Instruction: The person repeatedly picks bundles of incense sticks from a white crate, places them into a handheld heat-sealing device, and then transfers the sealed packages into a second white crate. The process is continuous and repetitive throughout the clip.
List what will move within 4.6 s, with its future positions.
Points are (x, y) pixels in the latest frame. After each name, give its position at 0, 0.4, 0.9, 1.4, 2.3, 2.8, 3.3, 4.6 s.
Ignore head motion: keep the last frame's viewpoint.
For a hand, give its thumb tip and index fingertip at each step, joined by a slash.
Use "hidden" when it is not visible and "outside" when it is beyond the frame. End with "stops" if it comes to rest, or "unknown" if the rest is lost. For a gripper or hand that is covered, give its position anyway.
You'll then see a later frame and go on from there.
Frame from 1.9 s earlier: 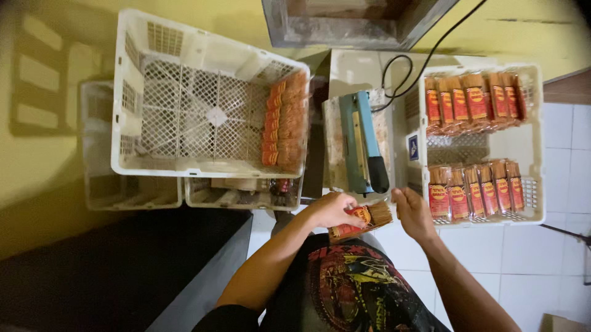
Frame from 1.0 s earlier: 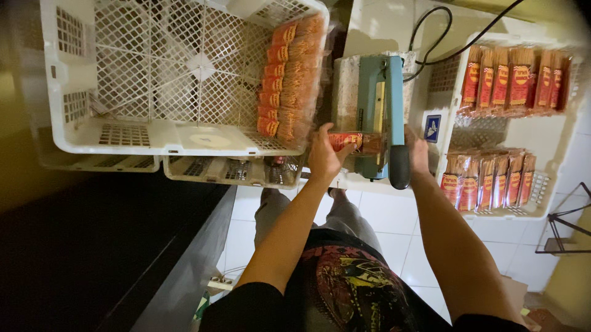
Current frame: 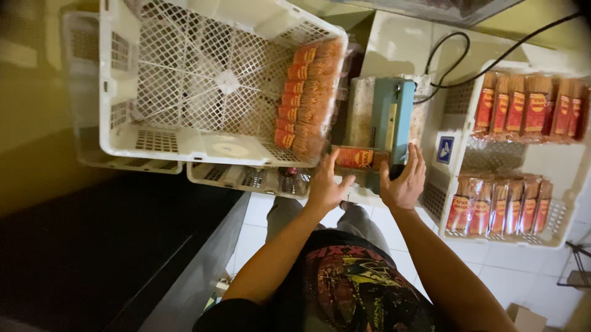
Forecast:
red-labelled stick packet: (360, 158) (361, 159) (361, 159) (361, 159) (361, 159) hidden hidden (456, 195)
red-labelled stick packet: hidden (303, 145) (304, 137) (389, 171) (355, 141) (355, 156) (356, 154) (388, 208)
left hand: (352, 178)/(336, 150) (296, 138)/(298, 127) (296, 131)/(287, 119) (403, 181)/(392, 165) (366, 144)/(351, 145) (363, 163)/(351, 154) (364, 162)/(353, 154) (400, 217)/(393, 206)
right hand: (386, 162)/(412, 144) (386, 163)/(410, 145) (386, 164)/(409, 147) (377, 167)/(404, 147) (385, 165)/(410, 148) (385, 167)/(405, 161) (384, 161)/(405, 155) (440, 205)/(455, 202)

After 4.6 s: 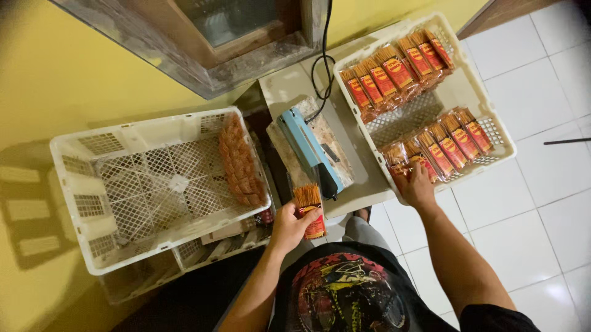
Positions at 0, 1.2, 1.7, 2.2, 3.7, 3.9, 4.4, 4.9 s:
red-labelled stick packet: (398, 162) (390, 173) stops
red-labelled stick packet: (309, 210) (245, 247) (237, 270) (234, 278) (255, 185) (256, 183) (243, 188) (242, 192)
left hand: (319, 211)/(316, 206) (311, 214)/(308, 204) (313, 228)/(314, 219) (314, 230)/(310, 224) (304, 179)/(280, 174) (305, 179)/(280, 174) (304, 192)/(280, 179) (266, 206)/(264, 199)
right hand: (395, 178)/(406, 168) (308, 204)/(308, 201) (316, 179)/(317, 194) (311, 199)/(315, 198) (322, 156)/(334, 142) (308, 183)/(324, 147) (314, 180)/(318, 154) (315, 179)/(318, 157)

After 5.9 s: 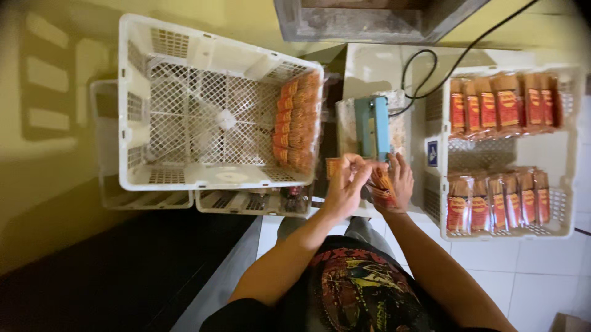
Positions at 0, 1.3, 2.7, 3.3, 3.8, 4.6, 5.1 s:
red-labelled stick packet: (335, 168) hidden (461, 195) (483, 205) stops
red-labelled stick packet: (380, 184) (355, 149) (415, 204) (399, 215) (386, 224) (400, 249) (387, 244)
blue heat sealer with black handle: (374, 136) (382, 139) (383, 146) stops
left hand: (367, 164)/(366, 167) (361, 156)/(353, 155) (399, 210)/(392, 205) (388, 212)/(375, 213) (385, 217)/(376, 202) (402, 245)/(396, 230) (391, 241)/(387, 229)
right hand: (369, 177)/(389, 156) (375, 175)/(395, 155) (488, 187)/(482, 182) (436, 191)/(434, 182) (387, 209)/(380, 198) (418, 196)/(415, 208) (422, 199)/(420, 207)

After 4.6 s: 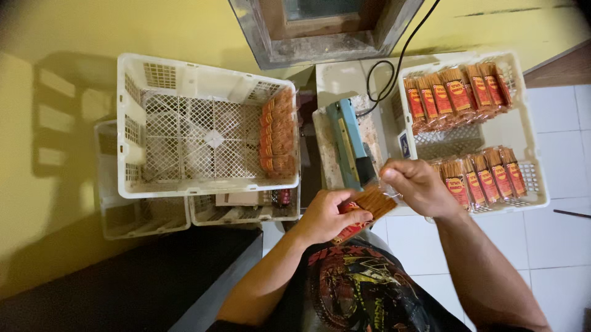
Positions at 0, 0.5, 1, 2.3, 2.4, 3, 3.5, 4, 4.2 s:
red-labelled stick packet: (363, 213) (357, 217) (343, 188) (336, 168) (336, 167) (328, 166) stops
red-labelled stick packet: hidden hidden hidden hidden hidden (284, 172) (282, 168) (345, 169) (360, 173)
left hand: (370, 216)/(366, 207) (366, 221)/(362, 212) (339, 196)/(322, 183) (341, 175)/(316, 160) (341, 176)/(317, 161) (290, 172)/(287, 163) (281, 173)/(275, 165) (348, 166)/(342, 152) (366, 178)/(359, 165)
right hand: (381, 174)/(381, 186) (387, 178)/(389, 187) (382, 184)/(382, 176) (351, 171)/(374, 144) (355, 170)/(372, 145) (358, 170)/(368, 150) (356, 169)/(366, 149) (347, 181)/(366, 153) (354, 176)/(367, 153)

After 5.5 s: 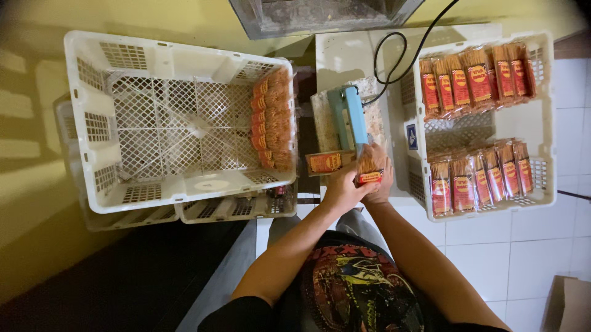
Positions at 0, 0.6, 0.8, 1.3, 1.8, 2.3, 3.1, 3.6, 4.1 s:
red-labelled stick packet: (328, 162) hidden hidden hidden hidden (460, 177) (485, 156) hidden hidden
red-labelled stick packet: (370, 168) (333, 143) (338, 149) (341, 157) (332, 159) (397, 190) (346, 243) outside outside
blue heat sealer with black handle: (349, 129) (354, 129) (355, 128) (353, 126) (360, 131) (370, 135) stops
left hand: (378, 185)/(370, 173) (344, 154)/(337, 149) (343, 158)/(334, 150) (342, 168)/(332, 161) (332, 170)/(330, 164) (410, 205)/(404, 193) (362, 255)/(354, 239) outside/(290, 325) outside
right hand: (359, 165)/(371, 149) (356, 165)/(373, 144) (356, 165)/(373, 144) (357, 166)/(372, 145) (361, 167)/(383, 146) (514, 171)/(491, 168) (451, 165)/(470, 142) (452, 173)/(464, 160) outside/(281, 326)

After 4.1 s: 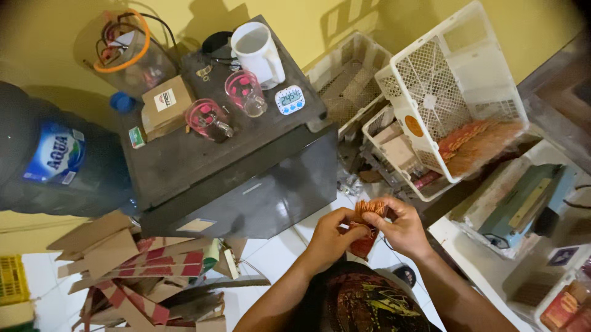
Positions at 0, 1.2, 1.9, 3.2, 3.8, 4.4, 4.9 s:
red-labelled stick packet: (367, 226) (493, 214) (511, 205) (454, 202) (465, 189) (463, 190) (466, 184)
blue heat sealer with black handle: (529, 207) (529, 207) (529, 207) (529, 207) (529, 207) (505, 179) (505, 178)
left hand: (367, 232)/(364, 223) (500, 217)/(497, 206) (522, 209)/(518, 205) (460, 201)/(449, 181) (460, 191)/(451, 173) (457, 192)/(451, 171) (434, 154)/(435, 148)
right hand: (367, 216)/(367, 207) (493, 212)/(490, 205) (564, 207)/(541, 215) (483, 229)/(492, 220) (518, 199)/(523, 205) (479, 200)/(523, 198) (484, 200)/(518, 197)

